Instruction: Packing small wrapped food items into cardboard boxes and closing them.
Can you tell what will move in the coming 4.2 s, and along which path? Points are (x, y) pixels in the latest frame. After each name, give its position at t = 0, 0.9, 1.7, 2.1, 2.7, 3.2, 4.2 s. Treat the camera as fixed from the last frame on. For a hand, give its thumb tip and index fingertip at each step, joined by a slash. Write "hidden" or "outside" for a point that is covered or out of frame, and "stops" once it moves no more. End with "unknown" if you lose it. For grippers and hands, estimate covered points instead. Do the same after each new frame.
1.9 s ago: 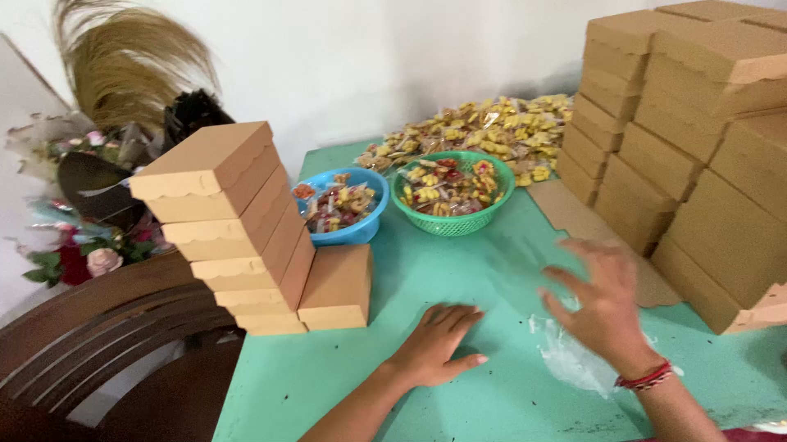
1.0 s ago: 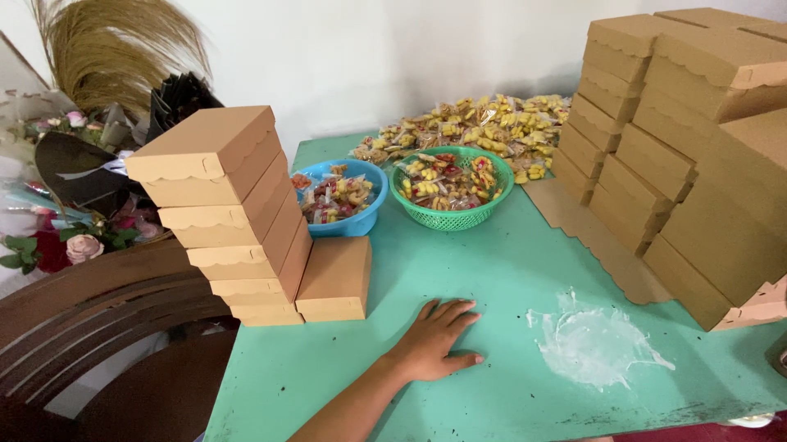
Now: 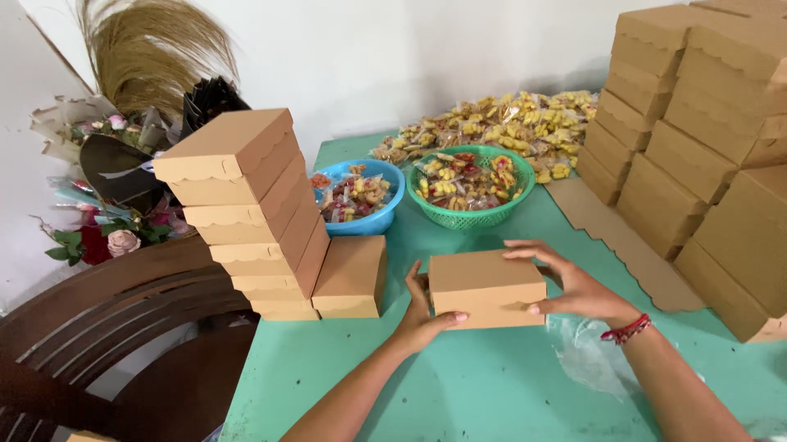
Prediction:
brown cardboard box with scalloped lid: (486, 289) (522, 311) (495, 279) (488, 282) (482, 272) (483, 272) (489, 287)
left hand: (465, 318)/(420, 263) (478, 370)/(454, 271) (485, 346)/(445, 261) (490, 358)/(445, 263) (479, 338)/(441, 267) (478, 337)/(439, 268) (469, 350)/(430, 253)
right hand: (520, 313)/(504, 253) (573, 232)/(557, 234) (498, 291)/(493, 288) (467, 311)/(465, 318) (447, 300)/(453, 313) (452, 308)/(455, 314) (527, 235)/(527, 214)

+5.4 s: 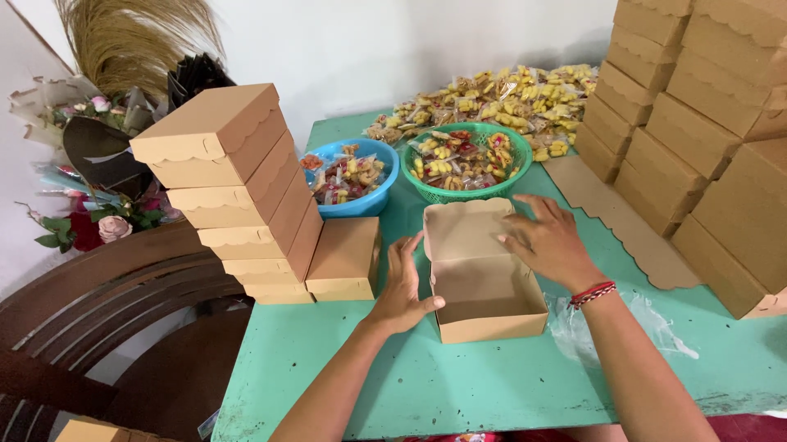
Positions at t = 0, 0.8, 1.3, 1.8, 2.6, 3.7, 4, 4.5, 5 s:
brown cardboard box with scalloped lid: (483, 280) (489, 302) (488, 270) (480, 253) (466, 259) (459, 250) (460, 254) (462, 278) (469, 275)
left hand: (448, 304)/(422, 236) (450, 285)/(450, 262) (452, 236)/(447, 239) (449, 210)/(452, 225) (439, 230)/(436, 236) (423, 222)/(418, 228) (426, 223)/(413, 233) (457, 242)/(454, 248) (447, 235)/(439, 243)
right hand: (507, 240)/(503, 223) (485, 270)/(488, 268) (495, 236)/(490, 236) (476, 220)/(472, 221) (468, 226)/(472, 228) (500, 216)/(498, 219) (500, 222)/(502, 224) (494, 240)/(496, 241) (506, 231)/(508, 236)

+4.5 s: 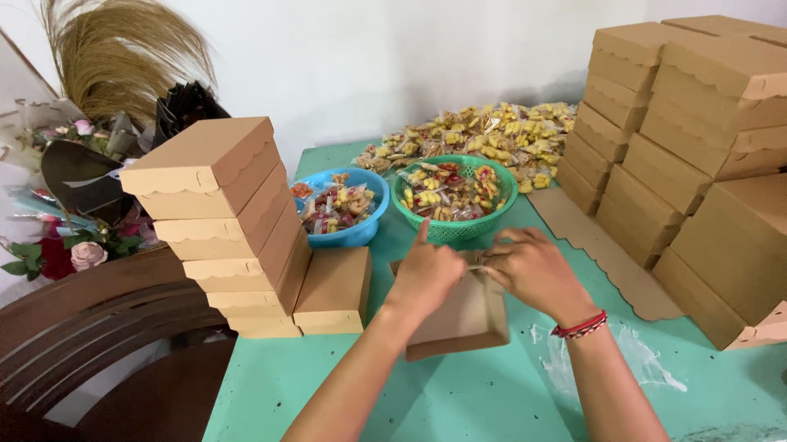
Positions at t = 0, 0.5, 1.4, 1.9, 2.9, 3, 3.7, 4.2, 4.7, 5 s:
brown cardboard box with scalloped lid: (455, 309) (462, 306) (457, 336) (457, 336) (474, 285) (470, 287) (468, 297) (471, 300) stops
wrapped tan snack packet with red label: hidden hidden hidden hidden hidden hidden (490, 180) (471, 195) (450, 283) (447, 304)
left hand: (449, 272)/(446, 278) (439, 265)/(431, 273) (431, 254)/(388, 237) (438, 408)/(375, 313) (455, 349)/(404, 267) (447, 344)/(403, 269) (445, 358)/(409, 282) (447, 367)/(408, 285) stops
right hand: (486, 271)/(488, 272) (498, 261)/(499, 267) (502, 260)/(505, 256) (489, 271)/(489, 260) (492, 174)/(505, 181) (489, 181)/(505, 190) (504, 164)/(500, 170) (479, 176)/(476, 183) (449, 261)/(445, 267) (444, 285)/(445, 296)

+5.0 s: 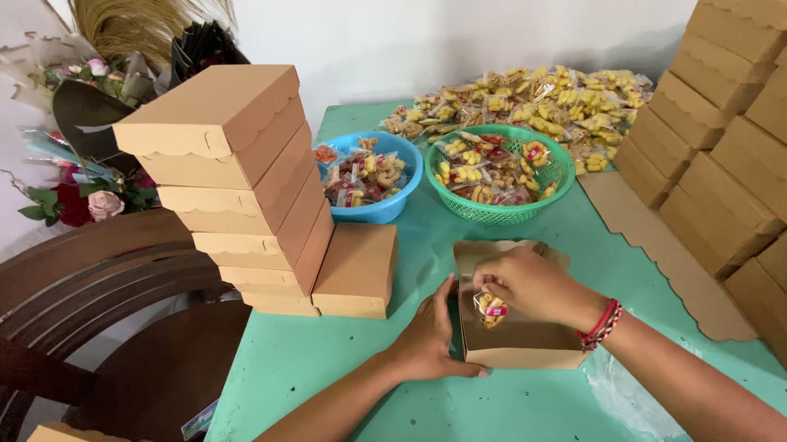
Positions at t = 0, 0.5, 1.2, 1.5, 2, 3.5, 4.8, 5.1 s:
wrapped yellow snack packet with red label: hidden hidden hidden hidden hidden hidden (522, 164) (537, 192)
right hand: (485, 283)/(485, 295) (479, 293)/(481, 292) (491, 330)/(485, 315) (483, 326)/(480, 320) (479, 329)/(480, 316) (491, 176)/(481, 176) (538, 166)/(540, 168) (556, 182)/(550, 179)

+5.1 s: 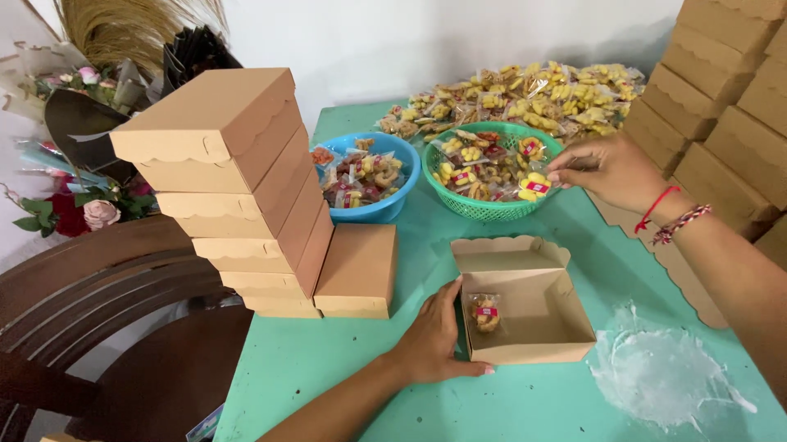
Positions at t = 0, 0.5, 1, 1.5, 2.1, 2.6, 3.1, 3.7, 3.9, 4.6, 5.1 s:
wrapped yellow snack packet with red label: (534, 185) (527, 275) (516, 313) (512, 315) stops
wrapped orange snack packet with red label: hidden (488, 136) (488, 136) (488, 136) (488, 136) (488, 136) (488, 136) (487, 133) (497, 128) (525, 176) (536, 179)
left hand: (491, 372)/(460, 278) (492, 374)/(460, 278) (492, 375)/(459, 278) (494, 375)/(461, 277) (492, 374)/(460, 277) (490, 373)/(456, 279) (476, 341)/(457, 281) (453, 309)/(459, 283) (460, 314)/(459, 281) (490, 370)/(459, 280) (489, 374)/(458, 281)
right hand: (552, 175)/(546, 173) (540, 258)/(533, 262) (526, 294)/(529, 300) (518, 309)/(525, 311) (518, 322)/(511, 316) (517, 311)/(534, 305) (507, 163)/(507, 150) (501, 152)/(503, 139) (519, 137)/(511, 131) (535, 167)/(538, 158) (547, 166)/(549, 162)

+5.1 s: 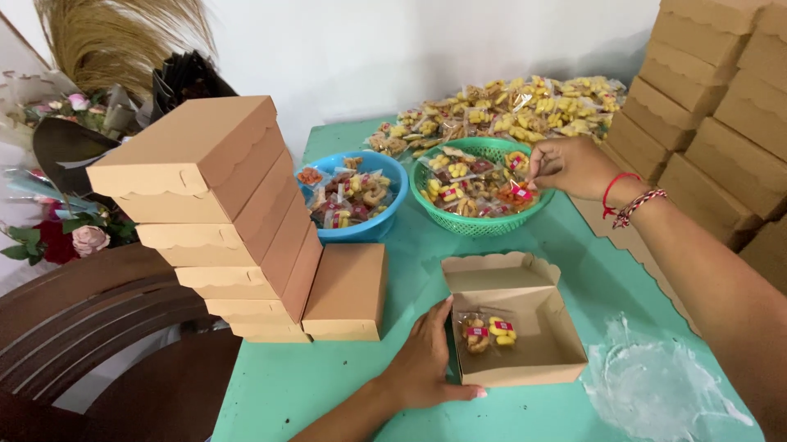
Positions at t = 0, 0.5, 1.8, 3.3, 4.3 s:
wrapped orange snack packet with red label: (520, 196) (535, 232) (536, 337) (528, 334) hidden
right hand: (531, 182)/(533, 178) (537, 211)/(545, 209) (541, 344)/(512, 312) (518, 342)/(498, 325) (511, 341)/(493, 330)

